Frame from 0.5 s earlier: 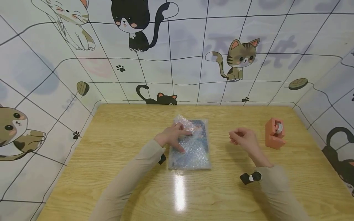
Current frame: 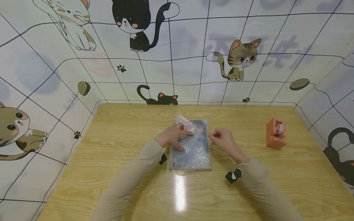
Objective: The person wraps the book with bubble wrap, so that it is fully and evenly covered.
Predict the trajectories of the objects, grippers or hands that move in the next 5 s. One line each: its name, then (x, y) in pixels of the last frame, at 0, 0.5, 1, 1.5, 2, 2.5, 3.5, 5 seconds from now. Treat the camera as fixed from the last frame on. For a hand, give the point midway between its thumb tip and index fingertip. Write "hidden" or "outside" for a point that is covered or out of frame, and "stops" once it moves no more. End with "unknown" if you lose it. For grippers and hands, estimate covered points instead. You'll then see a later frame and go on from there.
piece of clear tape: (209, 134) (198, 139) (195, 139) (195, 138) (194, 139) (194, 139) hidden hidden
right hand: (212, 138) (203, 142) (201, 143) (200, 145) (200, 145) (200, 145) (201, 149) unknown

